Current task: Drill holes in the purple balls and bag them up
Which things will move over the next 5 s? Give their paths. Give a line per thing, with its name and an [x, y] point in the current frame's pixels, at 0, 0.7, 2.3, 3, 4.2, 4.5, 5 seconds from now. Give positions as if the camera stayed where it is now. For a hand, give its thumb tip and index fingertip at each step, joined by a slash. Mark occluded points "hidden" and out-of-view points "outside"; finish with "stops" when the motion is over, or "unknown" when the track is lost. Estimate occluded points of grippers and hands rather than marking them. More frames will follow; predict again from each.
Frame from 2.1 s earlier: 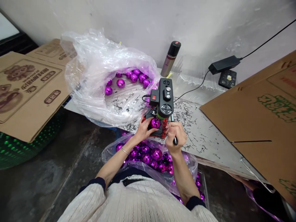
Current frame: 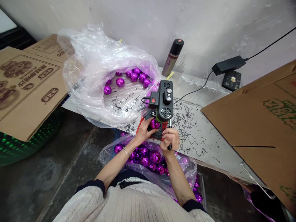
purple ball: [107, 90] [107, 90] [109, 89] [150, 123] [155, 124] [154, 124] [147, 136]
black drill press lever: [170, 141] [166, 140] [172, 140] [172, 140] [169, 140] [165, 140] [178, 139]
left hand: [157, 130]/[154, 118] [157, 129]/[154, 118] [115, 89]/[110, 85] [153, 125]/[149, 116] [158, 129]/[154, 118] [158, 128]/[154, 118] [151, 141]/[147, 127]
right hand: [167, 137]/[162, 138] [165, 137]/[161, 139] [171, 133]/[164, 138] [170, 132]/[164, 138] [167, 137]/[162, 138] [165, 137]/[161, 139] [174, 129]/[168, 135]

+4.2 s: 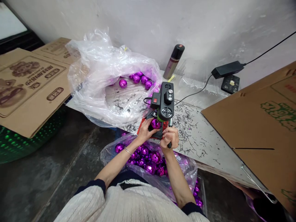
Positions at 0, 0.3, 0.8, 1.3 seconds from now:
purple ball: [156, 123] [156, 124] [148, 135] hidden
black drill press lever: [170, 139] [166, 139] [178, 137] [175, 135]
left hand: [158, 129]/[155, 118] [158, 129]/[155, 118] [152, 141]/[148, 127] [165, 177]/[172, 166]
right hand: [168, 136]/[163, 137] [166, 136]/[161, 138] [175, 127]/[169, 134] [164, 133]/[165, 125]

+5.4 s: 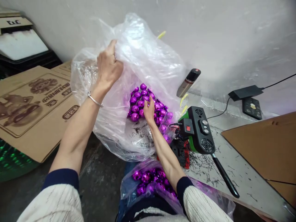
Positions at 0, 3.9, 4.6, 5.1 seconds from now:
large clear plastic bag of purple balls: [134, 93] hidden [137, 107] [138, 108]
right hand: [145, 100]/[148, 96] [128, 81]/[137, 65] [124, 126]/[124, 118] [140, 154]/[139, 141]

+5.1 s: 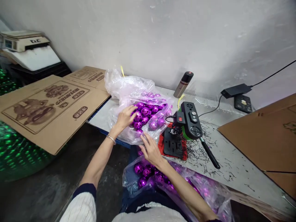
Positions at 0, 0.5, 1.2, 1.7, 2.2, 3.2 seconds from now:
purple ball: [137, 116] [144, 122] [175, 169] [170, 137] stops
left hand: [136, 112]/[137, 107] [147, 125]/[142, 115] [179, 176]/[174, 159] [175, 143]/[167, 131] stops
right hand: [141, 147]/[140, 135] [168, 182]/[166, 169] [182, 174]/[173, 161] [170, 187]/[162, 180] unknown

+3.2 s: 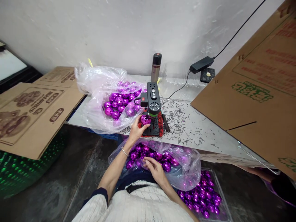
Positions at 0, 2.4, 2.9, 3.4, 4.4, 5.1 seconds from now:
purple ball: [146, 120] [145, 118] [145, 118] [145, 127] [214, 187] hidden
left hand: [149, 124]/[143, 115] [149, 123]/[143, 114] [149, 122]/[143, 114] [149, 134]/[144, 124] [111, 113]/[111, 110] [125, 99]/[118, 97]

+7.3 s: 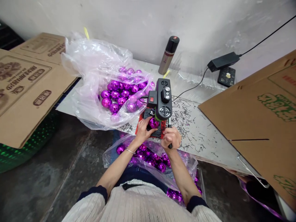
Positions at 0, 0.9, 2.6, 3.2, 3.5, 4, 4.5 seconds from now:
purple ball: [154, 123] [146, 140] hidden hidden hidden hidden hidden
black drill press lever: [170, 139] [177, 136] [174, 140] [177, 138] [180, 134] [180, 135] [178, 137]
left hand: [157, 129]/[152, 118] [151, 148]/[146, 132] unknown
right hand: [167, 138]/[163, 139] [174, 128]/[169, 137] [169, 132]/[166, 138] [172, 130]/[167, 136] [175, 125]/[170, 132] [174, 126]/[169, 134] [172, 129]/[168, 136]

